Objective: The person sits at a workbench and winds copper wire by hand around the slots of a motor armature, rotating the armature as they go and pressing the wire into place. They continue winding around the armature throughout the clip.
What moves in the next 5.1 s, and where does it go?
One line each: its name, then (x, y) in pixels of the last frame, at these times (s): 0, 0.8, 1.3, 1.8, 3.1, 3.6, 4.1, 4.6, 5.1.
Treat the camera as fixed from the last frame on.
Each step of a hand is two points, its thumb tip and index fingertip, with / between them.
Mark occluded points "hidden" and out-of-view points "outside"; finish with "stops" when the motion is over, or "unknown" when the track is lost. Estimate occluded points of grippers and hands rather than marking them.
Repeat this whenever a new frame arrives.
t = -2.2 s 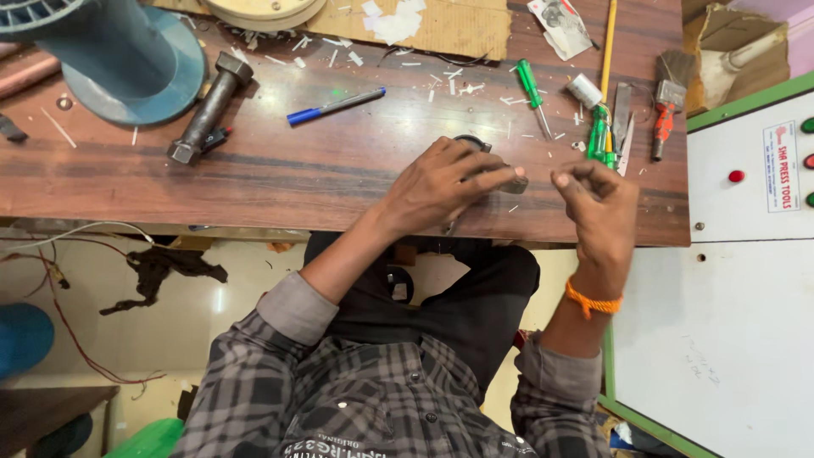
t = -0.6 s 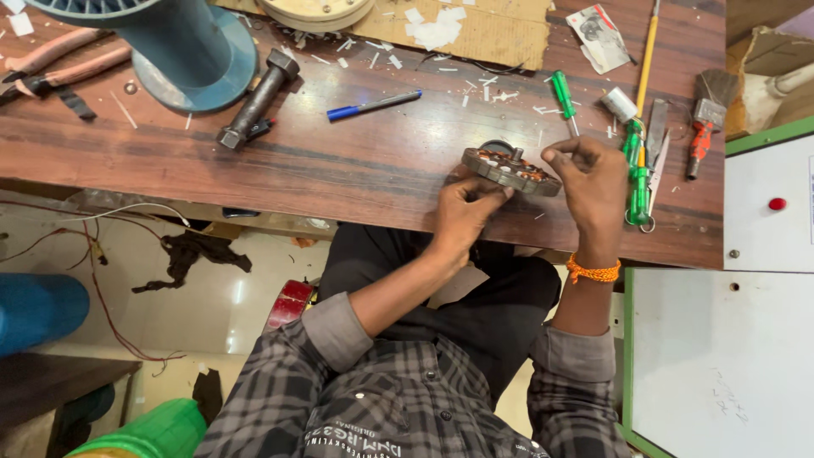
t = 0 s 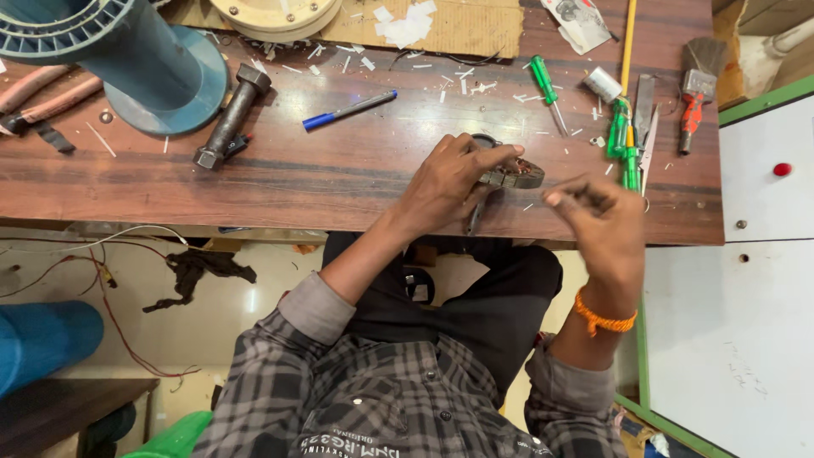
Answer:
thin copper wire: (539, 191) (513, 205) (521, 151) (552, 188) (517, 144) (552, 166) (513, 206) (509, 197) (490, 208)
left hand: (492, 188)/(518, 147) (492, 204)/(483, 196) (492, 187)/(492, 191) (499, 197)/(529, 160) (486, 189)/(476, 194) (498, 195)/(530, 154) (487, 190)/(515, 145) (488, 190)/(507, 165) (482, 220)/(493, 199)
right hand: (548, 200)/(550, 198) (530, 216)/(535, 210) (534, 146)/(539, 140) (569, 198)/(571, 194) (528, 141)/(534, 135) (565, 172)/(565, 165) (525, 212)/(528, 206) (520, 211)/(520, 199) (492, 224)/(494, 209)

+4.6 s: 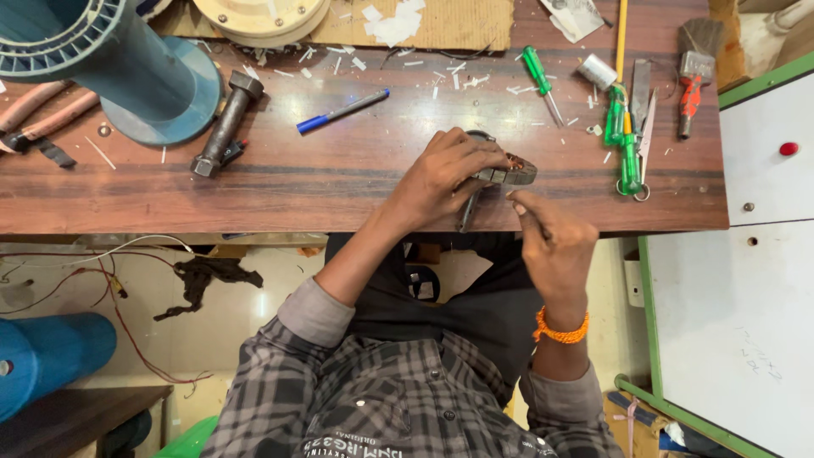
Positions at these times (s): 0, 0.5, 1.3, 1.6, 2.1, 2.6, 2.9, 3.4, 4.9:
motor armature with copper coils: (495, 165) (494, 164) (484, 162) (487, 159) (494, 167) (486, 161) (481, 159) (488, 159) (478, 161)
thin copper wire: (507, 191) (490, 203) (506, 147) (522, 145) (502, 200) (499, 213) (507, 167) (524, 146) (502, 170)
left hand: (486, 185)/(504, 159) (482, 215)/(492, 194) (482, 189)/(475, 192) (490, 200)/(509, 185) (480, 184)/(512, 143) (486, 201)/(484, 191) (484, 191)/(476, 191) (499, 187)/(487, 187) (482, 190)/(472, 191)
right hand: (520, 204)/(518, 193) (493, 219)/(493, 204) (514, 143)/(516, 135) (529, 141)/(534, 141) (510, 207)/(516, 203) (509, 224)/(517, 220) (517, 167)/(525, 163) (532, 144)/(540, 142) (511, 171)/(517, 164)

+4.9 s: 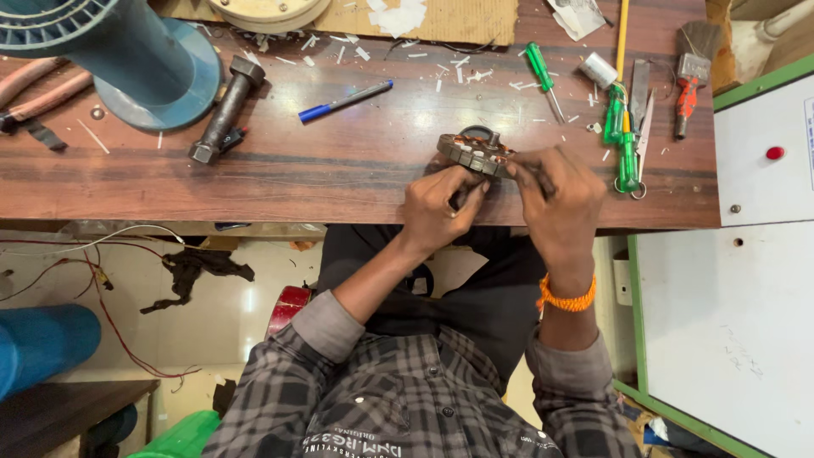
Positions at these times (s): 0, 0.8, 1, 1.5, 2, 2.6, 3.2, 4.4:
motor armature with copper coils: (481, 156) (499, 163) (499, 163) (490, 157) (492, 155) (500, 163) (488, 159) (500, 163)
thin copper wire: (505, 165) (527, 191) (497, 198) (498, 209) (517, 137) (533, 190) (492, 206) (549, 172)
left hand: (484, 185)/(474, 187) (485, 178)/(518, 144) (497, 200)/(514, 163) (481, 188)/(482, 184) (491, 177)/(485, 177) (493, 184)/(518, 139) (486, 206)/(490, 188) (499, 184)/(525, 151)
right hand: (514, 167)/(521, 160) (536, 200)/(537, 192) (501, 204)/(505, 202) (508, 219)/(511, 207) (528, 131)/(535, 126) (540, 198)/(540, 189) (493, 214)/(498, 209) (560, 174)/(562, 168)

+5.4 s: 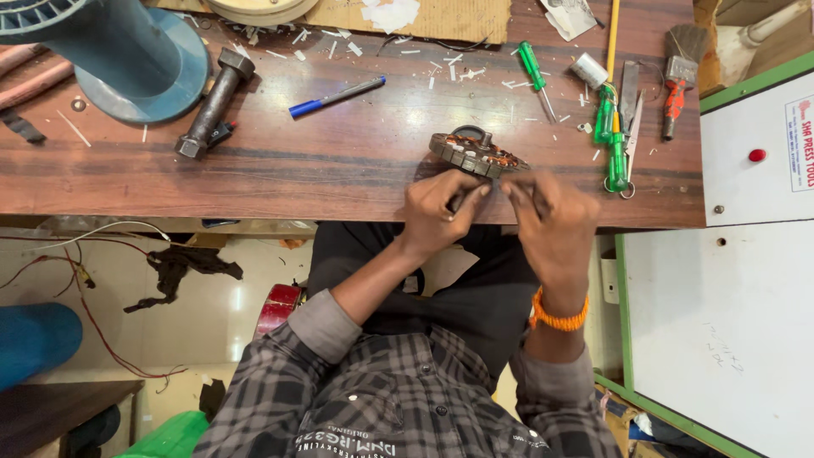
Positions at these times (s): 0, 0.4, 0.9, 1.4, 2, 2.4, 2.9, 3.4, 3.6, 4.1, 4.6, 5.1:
motor armature with copper coils: (478, 156) (484, 157) (492, 165) (492, 163) (485, 159) (477, 162) (479, 162) (490, 169) (490, 169) (488, 147) (481, 144) (480, 148)
thin copper wire: (500, 182) (511, 145) (515, 189) (511, 190) (474, 205) (492, 202) (509, 146) (523, 189) (509, 198) (486, 182) (499, 195) (500, 130)
left hand: (484, 188)/(476, 187) (479, 177)/(473, 178) (489, 186)/(515, 137) (483, 184)/(511, 127) (470, 210)/(487, 191) (471, 196)/(468, 194) (481, 185)/(474, 185) (477, 182)/(516, 146) (484, 196)/(513, 146) (480, 172)/(520, 158) (471, 183)/(474, 171) (477, 168)/(465, 174)
right hand: (510, 184)/(515, 177) (523, 143)/(527, 138) (526, 196)/(530, 192) (520, 193)/(525, 190) (474, 213)/(476, 206) (504, 211)/(508, 203) (519, 144)/(525, 138) (533, 190)/(537, 190) (500, 208)/(505, 202) (486, 192)/(491, 189) (512, 210)/(520, 206) (512, 124)/(517, 122)

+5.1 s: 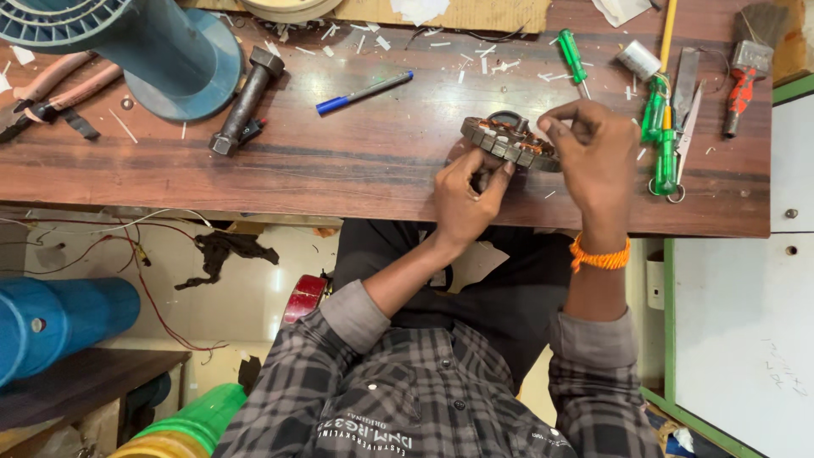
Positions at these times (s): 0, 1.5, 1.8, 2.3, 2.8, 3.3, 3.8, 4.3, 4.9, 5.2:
thin copper wire: (534, 126) (528, 131) (555, 136) (526, 186) (531, 195) (544, 124) (566, 167) (510, 186) (524, 185) (501, 200)
left hand: (507, 166)/(495, 172) (508, 164)/(501, 165) (524, 188)/(532, 171) (519, 174)/(545, 136) (511, 180)/(505, 171) (518, 173)/(504, 172) (516, 161)/(565, 132) (508, 182)/(540, 166) (512, 188)/(523, 154) (446, 37)/outside
right hand: (547, 119)/(553, 117) (537, 125)/(546, 123) (569, 132)/(578, 128) (532, 190)/(540, 185) (548, 204)/(555, 193) (556, 121)/(564, 117) (575, 171)/(580, 169) (513, 191)/(521, 190) (530, 193)/(538, 184) (506, 206)/(503, 196)

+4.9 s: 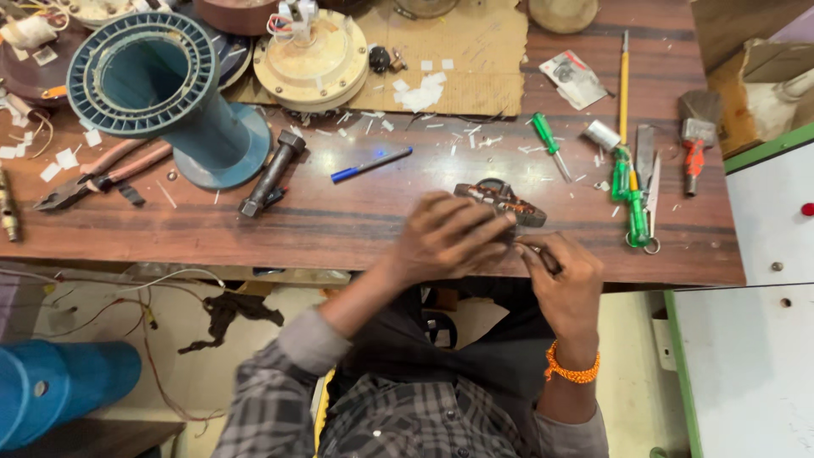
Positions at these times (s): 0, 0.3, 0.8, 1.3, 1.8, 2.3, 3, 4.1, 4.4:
thin copper wire: (514, 242) (495, 256) (497, 255) (503, 253) (511, 255) (507, 256) (530, 255) (517, 213) (516, 234)
left hand: (502, 244)/(508, 214) (433, 127)/(472, 66) (499, 131)/(603, 118) (467, 245)/(505, 229) (496, 257)/(515, 236) (503, 243)/(510, 228) (509, 242)/(514, 229) (497, 232)/(492, 225) (501, 241)/(497, 232)
right hand: (519, 249)/(526, 241) (500, 262)/(496, 253) (502, 262)/(503, 252) (509, 263)/(511, 252) (514, 269)/(516, 258) (517, 272)/(515, 260) (544, 270)/(545, 263) (525, 212)/(530, 207) (527, 233)/(534, 228)

